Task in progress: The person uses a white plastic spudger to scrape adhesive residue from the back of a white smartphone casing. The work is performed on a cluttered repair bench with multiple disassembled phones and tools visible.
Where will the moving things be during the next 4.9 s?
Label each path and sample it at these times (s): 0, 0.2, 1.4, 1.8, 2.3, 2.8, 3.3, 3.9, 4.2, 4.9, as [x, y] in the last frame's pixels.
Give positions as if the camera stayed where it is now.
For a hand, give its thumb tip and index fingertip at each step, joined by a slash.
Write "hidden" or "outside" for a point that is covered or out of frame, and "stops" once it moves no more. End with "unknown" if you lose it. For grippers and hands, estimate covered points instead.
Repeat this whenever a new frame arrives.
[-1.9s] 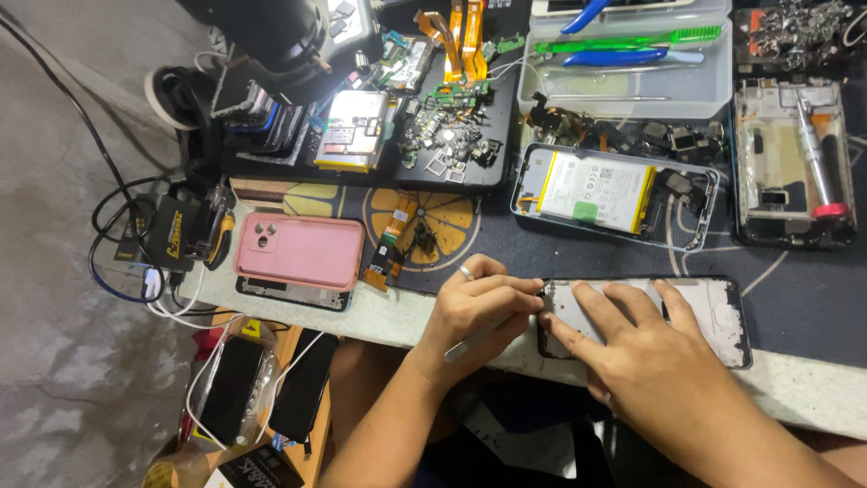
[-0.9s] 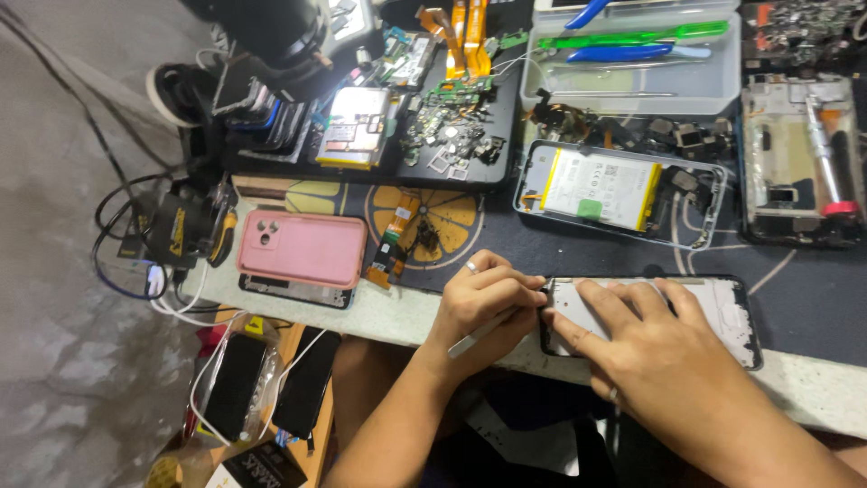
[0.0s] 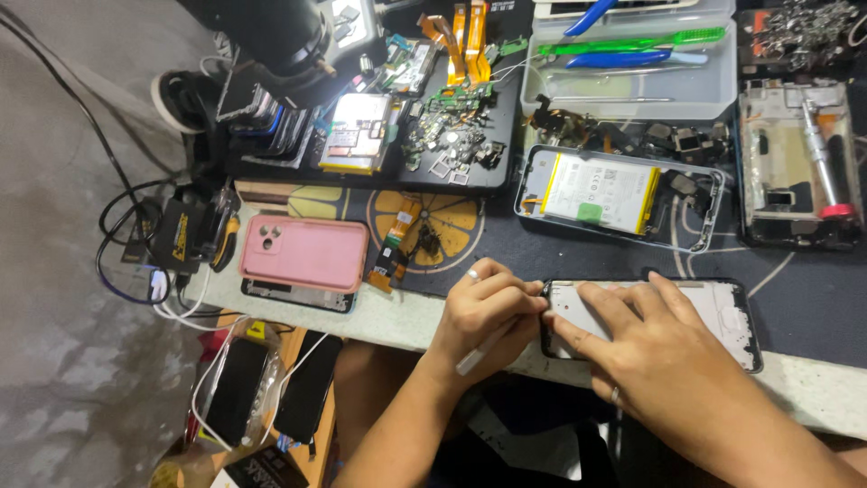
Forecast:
white phone casing with black rim: [650, 324] [651, 326] [648, 331] [648, 334] [640, 328] [626, 322] [617, 327] [619, 317] stops
thin silvery-white spudger: [490, 340] [491, 341] [519, 330] [510, 323] [540, 358] [518, 376] [388, 349] [442, 340] [448, 336] [449, 337]
left hand: [539, 307]/[534, 306] [534, 308]/[533, 307] [551, 288]/[550, 281] [529, 259]/[525, 258] [547, 291]/[550, 280] [517, 302]/[513, 300] [406, 327]/[452, 299] [485, 327]/[488, 311] [490, 324]/[494, 306] [493, 324]/[492, 308]
right hand: [600, 377]/[554, 314] [599, 377]/[550, 311] [598, 379]/[560, 332] [598, 378]/[557, 327] [585, 370]/[561, 328] [589, 391]/[541, 343] [577, 373]/[526, 333] [580, 372]/[522, 324] [581, 375]/[520, 323] [585, 377]/[526, 326]

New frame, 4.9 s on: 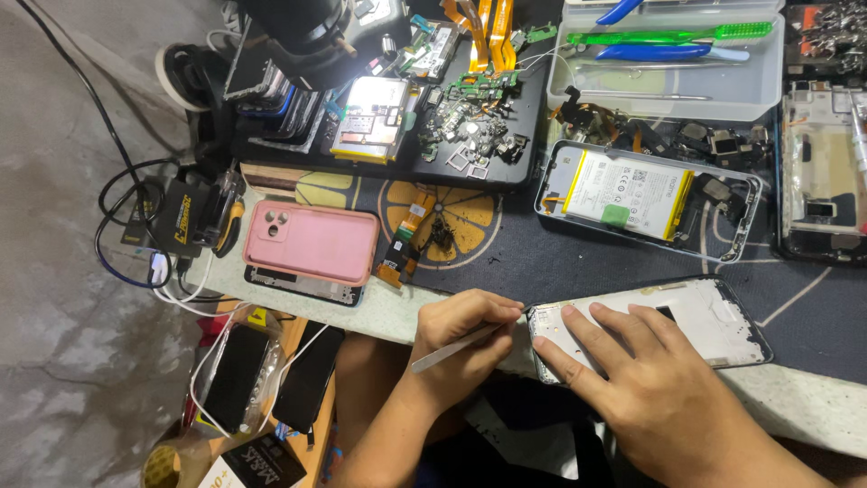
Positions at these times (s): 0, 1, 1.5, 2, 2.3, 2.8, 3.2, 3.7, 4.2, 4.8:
thin silvery-white spudger: [463, 343] [471, 341] [470, 344] [467, 343] [489, 338] [489, 338] [534, 329] [522, 327] [496, 344] [502, 340]
left hand: [509, 331]/[510, 315] [524, 325]/[518, 316] [524, 321]/[521, 315] [521, 320]/[519, 315] [541, 333]/[537, 318] [537, 326]/[539, 321] [581, 326]/[580, 316] [572, 322]/[576, 316] [547, 328]/[547, 325] [552, 324]/[555, 322]
right hand: [605, 392]/[546, 336] [604, 388]/[547, 336] [608, 394]/[548, 342] [600, 392]/[548, 338] [596, 398]/[561, 344] [593, 400]/[560, 348] [594, 401]/[566, 363] [589, 402]/[562, 353] [585, 404]/[568, 361] [588, 412]/[573, 364]

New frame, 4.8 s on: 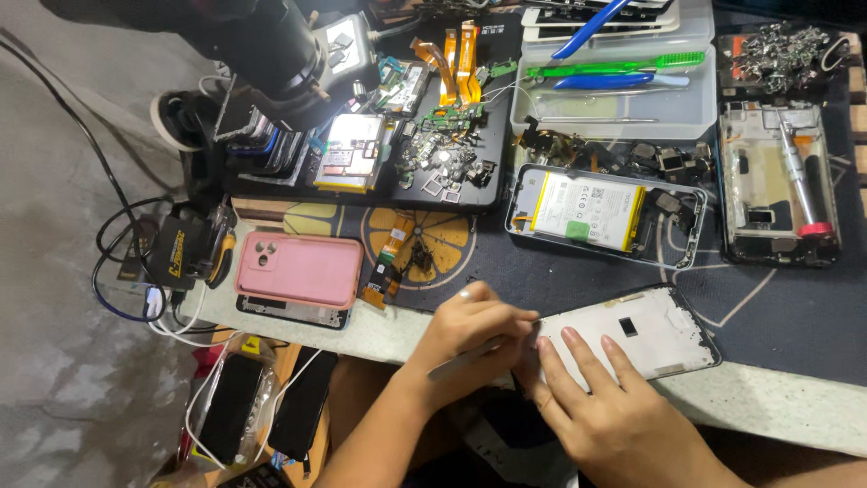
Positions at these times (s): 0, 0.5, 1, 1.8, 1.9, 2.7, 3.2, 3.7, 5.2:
thin silvery-white spudger: [475, 352] [505, 339] [537, 331] [471, 352] [455, 355] [434, 353] [444, 353] [453, 341] [500, 330]
left hand: [521, 335]/[522, 332] [550, 333]/[549, 323] [580, 330]/[576, 316] [515, 337]/[515, 331] [502, 341]/[497, 336] [481, 346]/[477, 337] [491, 342]/[486, 335] [503, 336]/[496, 330] [548, 324]/[547, 316]
right hand: [562, 418]/[546, 373] [559, 418]/[542, 369] [561, 422]/[536, 366] [563, 418]/[536, 363] [559, 414]/[529, 358] [555, 412]/[517, 357] [556, 414]/[518, 356] [559, 415]/[520, 355] [561, 420]/[536, 366]

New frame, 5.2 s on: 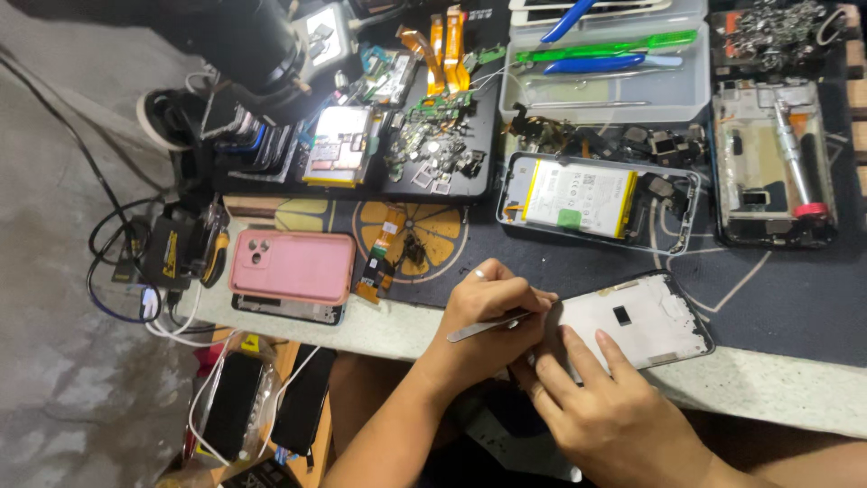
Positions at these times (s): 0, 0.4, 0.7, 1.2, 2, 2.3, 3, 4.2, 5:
thin silvery-white spudger: [494, 323] [534, 313] [544, 305] [451, 340] [434, 355] [434, 355] [445, 356] [434, 358] [466, 361]
left hand: [543, 316]/[542, 308] [578, 310]/[573, 299] [591, 306]/[586, 294] [500, 335]/[493, 329] [477, 346]/[476, 333] [479, 349]/[479, 335] [496, 338]/[491, 333] [479, 347]/[474, 336] [506, 342]/[500, 338]
right hand: [557, 413]/[532, 359] [555, 414]/[529, 361] [552, 412]/[530, 361] [560, 409]/[520, 350] [550, 408]/[512, 350] [551, 406]/[518, 353] [554, 411]/[524, 355] [553, 408]/[514, 353] [551, 413]/[532, 363]

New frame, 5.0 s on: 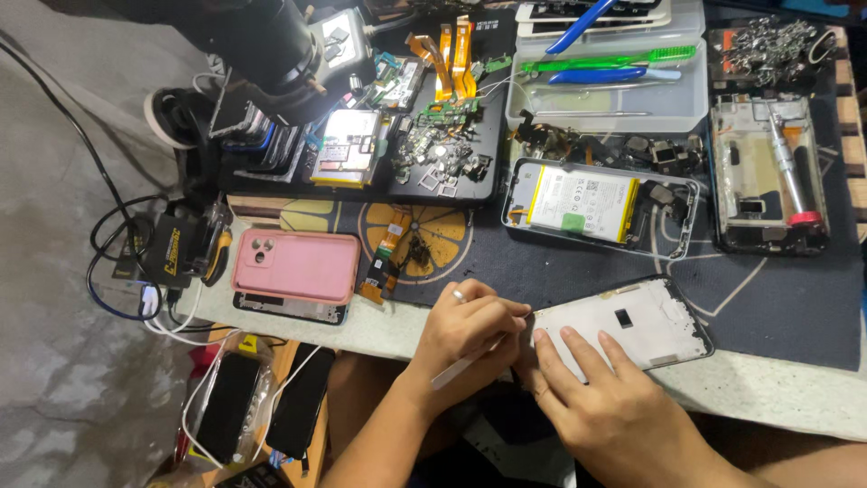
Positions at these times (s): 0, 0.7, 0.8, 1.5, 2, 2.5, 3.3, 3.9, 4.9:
white phone casing with black rim: [610, 333] [608, 333] [608, 333] [608, 332] [609, 333] [612, 332] [606, 346] stops
thin silvery-white spudger: [473, 357] [443, 351] [442, 351] [445, 355] [471, 361] [502, 341] [501, 356] [533, 342] [574, 328]
left hand: [512, 338]/[508, 333] [490, 342]/[487, 328] [490, 341]/[486, 329] [493, 342]/[487, 330] [513, 340]/[508, 333] [542, 327]/[543, 317] [547, 335]/[545, 332] [587, 322]/[578, 315] [618, 323]/[628, 295]
right hand: [556, 409]/[537, 359] [559, 404]/[521, 346] [558, 404]/[520, 346] [558, 405]/[520, 348] [561, 405]/[530, 350] [562, 409]/[532, 359] [545, 432]/[526, 382] [547, 439]/[524, 382] [551, 436]/[530, 380]

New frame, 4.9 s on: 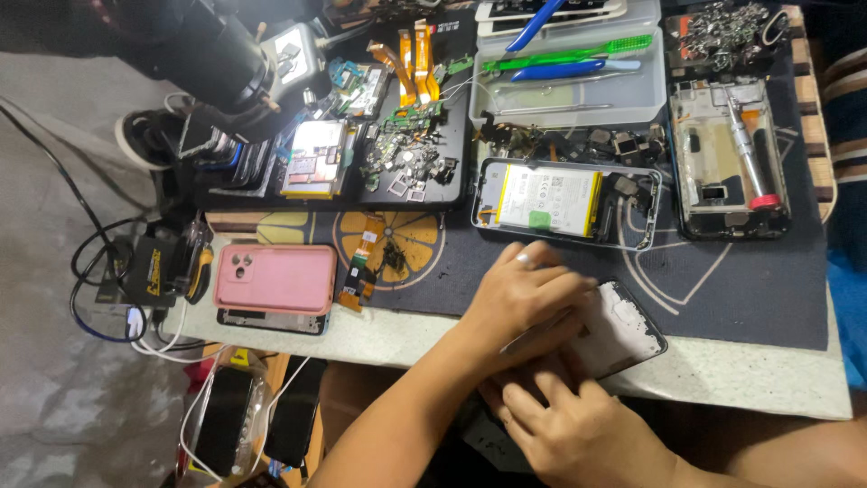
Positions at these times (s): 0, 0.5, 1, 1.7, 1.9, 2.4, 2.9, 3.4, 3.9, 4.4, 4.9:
white phone casing with black rim: [573, 348] [572, 349] [570, 350] [568, 344] [565, 345] [558, 346] [567, 342] [566, 343] [563, 343] stops
thin silvery-white spudger: [539, 327] [554, 320] [536, 330] [444, 367] [426, 380] [411, 372] [424, 370] [429, 379] [452, 379] [410, 391] [451, 379]
left hand: [581, 318]/[588, 290] [588, 321]/[595, 295] [580, 316]/[578, 301] [492, 347]/[484, 343] [468, 358]/[460, 354] [452, 345]/[444, 339] [469, 338]/[455, 342] [468, 343]/[455, 344] [476, 342]/[467, 341] [439, 344]/[434, 340] [473, 339]/[462, 343]

